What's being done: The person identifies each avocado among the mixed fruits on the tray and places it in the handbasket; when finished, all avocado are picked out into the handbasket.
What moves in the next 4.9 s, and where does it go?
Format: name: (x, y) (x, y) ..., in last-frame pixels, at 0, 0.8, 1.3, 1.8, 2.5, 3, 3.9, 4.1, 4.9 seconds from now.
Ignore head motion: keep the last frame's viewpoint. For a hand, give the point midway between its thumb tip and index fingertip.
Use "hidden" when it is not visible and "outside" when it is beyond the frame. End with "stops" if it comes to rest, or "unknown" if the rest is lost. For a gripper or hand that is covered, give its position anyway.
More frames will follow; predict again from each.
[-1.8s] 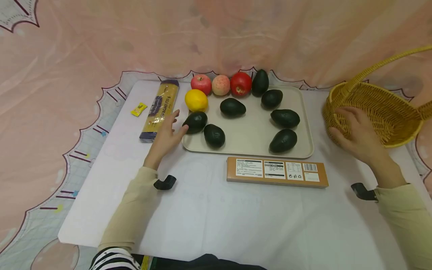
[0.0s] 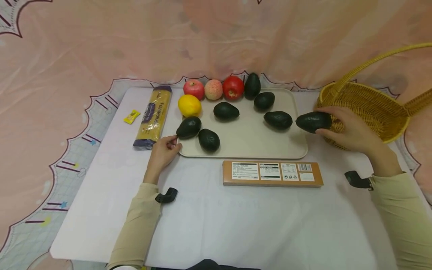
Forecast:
dark green avocado: (314, 121) (350, 120) (346, 127) stops
dark green avocado: (278, 120) (278, 120) (278, 120) (278, 120) (278, 120) (278, 120) (290, 116) (297, 115) (333, 113)
right hand: (313, 124) (350, 119) (345, 125) (344, 118) (304, 116) (280, 117) (287, 115) (295, 114) (331, 111)

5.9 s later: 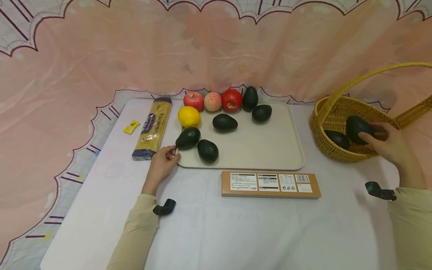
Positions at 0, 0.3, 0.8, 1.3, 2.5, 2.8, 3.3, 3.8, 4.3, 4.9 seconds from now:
dark green avocado: (360, 130) (361, 134) (355, 139) stops
right hand: (361, 129) (362, 133) (356, 135) (354, 139) (303, 138) (280, 141) (244, 148) (217, 154) (201, 150) (199, 150)

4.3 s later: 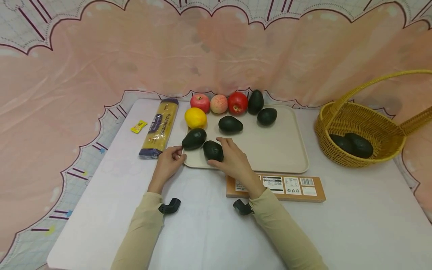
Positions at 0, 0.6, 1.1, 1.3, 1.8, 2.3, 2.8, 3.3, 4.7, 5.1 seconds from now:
dark green avocado: (213, 151) (212, 150) (222, 142) (229, 140) (251, 134) (279, 127) (304, 125) (326, 130) (383, 136) (384, 135)
right hand: (208, 151) (206, 150) (216, 143) (222, 141) (246, 133) (274, 126) (300, 124) (322, 130) (380, 133) (380, 132)

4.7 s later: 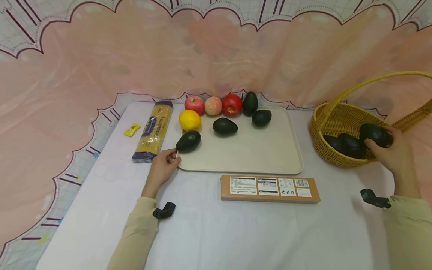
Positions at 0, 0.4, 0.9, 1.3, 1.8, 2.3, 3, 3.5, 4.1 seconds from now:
dark green avocado: (375, 136) (376, 135) (375, 138) (373, 140) (371, 141) (369, 142) (367, 139) (367, 141) (368, 143)
right hand: (373, 133) (373, 132) (372, 135) (369, 137) (368, 137) (368, 136) (357, 132) (336, 129) (287, 126)

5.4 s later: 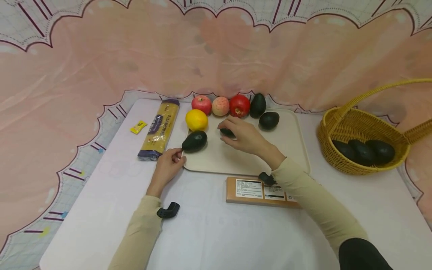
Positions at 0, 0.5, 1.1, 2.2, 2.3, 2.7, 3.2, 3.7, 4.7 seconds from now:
dark green avocado: (194, 141) (194, 141) (194, 142) (217, 131) (223, 131) (249, 123) (282, 119) (309, 121) (356, 128)
right hand: (215, 135) (197, 138) (188, 142) (213, 131) (217, 129) (242, 121) (274, 115) (303, 117) (353, 123)

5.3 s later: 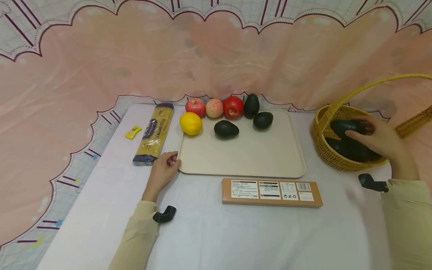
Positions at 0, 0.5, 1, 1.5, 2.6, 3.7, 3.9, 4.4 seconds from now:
dark green avocado: (349, 129) (338, 128) (335, 131) stops
right hand: (344, 125) (328, 127) (325, 129) (330, 120) (292, 120) (257, 121) stops

